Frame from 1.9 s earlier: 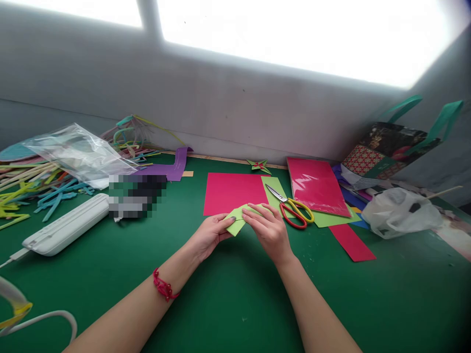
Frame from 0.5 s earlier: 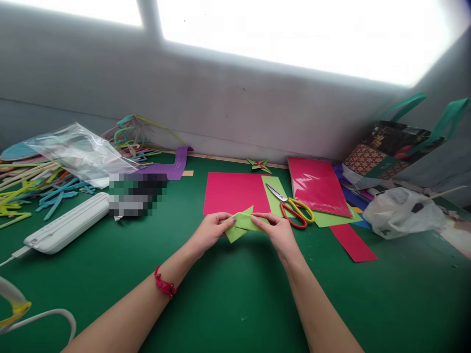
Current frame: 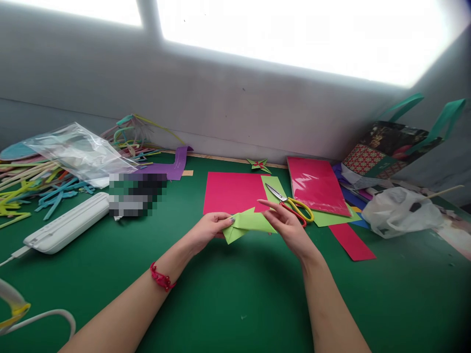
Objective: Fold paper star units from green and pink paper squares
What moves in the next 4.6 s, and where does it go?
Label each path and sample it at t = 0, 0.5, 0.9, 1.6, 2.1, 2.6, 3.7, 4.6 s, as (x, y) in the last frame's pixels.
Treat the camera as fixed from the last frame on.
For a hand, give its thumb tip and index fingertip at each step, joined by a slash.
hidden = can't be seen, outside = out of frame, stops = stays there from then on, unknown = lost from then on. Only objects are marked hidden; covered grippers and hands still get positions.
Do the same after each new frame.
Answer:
folded green paper unit: (247, 223) (242, 212) (241, 214) (241, 222) stops
left hand: (236, 218)/(240, 224) (231, 212)/(236, 214) (233, 212)/(238, 214) stops
right hand: (272, 213)/(259, 205) (250, 222)/(245, 210) (251, 211)/(249, 202) (249, 221)/(236, 217) (247, 224)/(233, 218) (246, 227)/(231, 224) (243, 229)/(231, 232) (240, 233)/(232, 235)

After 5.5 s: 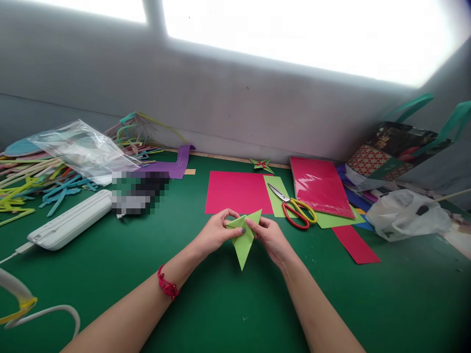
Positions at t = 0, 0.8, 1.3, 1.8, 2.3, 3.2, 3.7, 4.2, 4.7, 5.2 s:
folded green paper unit: (244, 235) (244, 235) (244, 236) (243, 235) (243, 231) (246, 222) (247, 223) (246, 224) stops
left hand: (245, 228)/(241, 221) (244, 230)/(239, 222) (244, 230)/(239, 224) (244, 226)/(238, 226) (242, 223)/(237, 222) (244, 225)/(242, 210) (245, 227)/(245, 213) stops
right hand: (250, 221)/(245, 223) (248, 218)/(244, 220) (247, 220)/(246, 222) (247, 218)/(246, 221) (247, 220)/(247, 225) (253, 217)/(251, 220) (253, 216)/(249, 211) (251, 215)/(248, 213) (252, 215)/(249, 222) (251, 214)/(252, 226)

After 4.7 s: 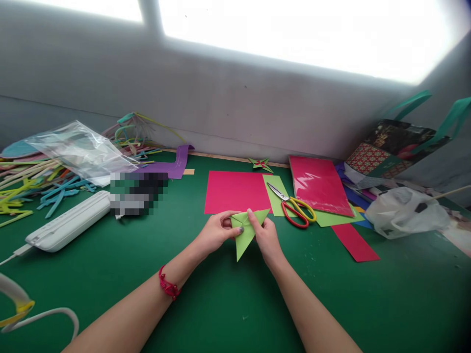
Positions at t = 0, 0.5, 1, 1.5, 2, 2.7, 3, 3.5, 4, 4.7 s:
folded green paper unit: (246, 227) (245, 227) (241, 223) (241, 222) (245, 228) (245, 231) (245, 231) (245, 231) (245, 230) (239, 221)
left hand: (245, 230)/(244, 215) (244, 229)/(244, 214) (241, 225)/(240, 211) (240, 225)/(239, 210) (245, 227)/(245, 215) (246, 226)/(250, 221) (247, 227)/(249, 225) (247, 227)/(250, 225) (247, 227)/(249, 227) (240, 217)/(242, 218)
right hand: (251, 215)/(247, 222) (249, 213)/(251, 226) (247, 215)/(247, 226) (244, 220)/(245, 223) (249, 216)/(247, 221) (252, 214)/(256, 226) (253, 213)/(256, 223) (254, 213)/(256, 224) (253, 212)/(255, 221) (244, 219)/(247, 227)

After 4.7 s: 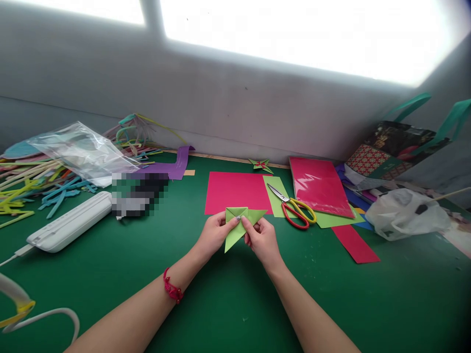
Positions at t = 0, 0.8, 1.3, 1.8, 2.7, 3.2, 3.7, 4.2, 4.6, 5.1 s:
folded green paper unit: (239, 222) (239, 219) (244, 221) (247, 218) (239, 214) (238, 205) (246, 213) (240, 215) stops
left hand: (240, 218)/(243, 219) (239, 215)/(242, 220) (243, 221)/(246, 229) (246, 223)/(250, 228) (239, 217)/(239, 213) (232, 215)/(238, 205) (234, 212)/(228, 195) (234, 215)/(234, 211) (232, 213)/(233, 210) (235, 216)/(235, 213)
right hand: (245, 220)/(248, 228) (244, 220)/(247, 226) (251, 218)/(252, 229) (255, 215)/(256, 229) (250, 219)/(248, 221) (252, 218)/(245, 210) (256, 215)/(249, 212) (250, 223)/(245, 206) (250, 217)/(245, 214) (255, 214)/(250, 210)

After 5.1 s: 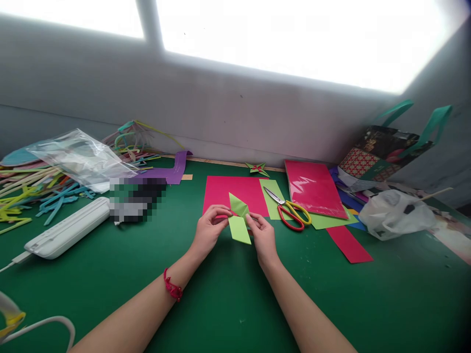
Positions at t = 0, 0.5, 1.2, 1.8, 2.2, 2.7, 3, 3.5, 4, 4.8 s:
right hand: (250, 216)/(246, 213) (249, 218)/(244, 211) (242, 221)/(239, 217) (243, 223)/(242, 214) (243, 224)/(240, 214) (245, 221)/(240, 215) (241, 225)/(239, 222) (243, 220)/(242, 215) (240, 222)/(236, 218) (241, 222)/(239, 222)

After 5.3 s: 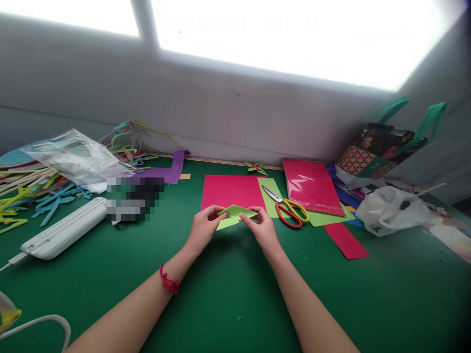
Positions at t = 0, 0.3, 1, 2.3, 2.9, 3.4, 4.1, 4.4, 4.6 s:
left hand: (229, 215)/(228, 212) (230, 217)/(231, 211) (233, 220)/(233, 217) (225, 212)/(227, 210) (225, 210)/(230, 210) (225, 212)/(227, 218) (222, 209)/(217, 196) (224, 209)/(221, 195) (232, 216)/(228, 193)
right hand: (244, 215)/(246, 208) (244, 216)/(245, 219) (241, 217)/(241, 217) (239, 219)/(237, 223) (241, 217)/(242, 224) (245, 215)/(242, 219) (252, 212)/(249, 199) (247, 214)/(245, 203) (250, 214)/(246, 206)

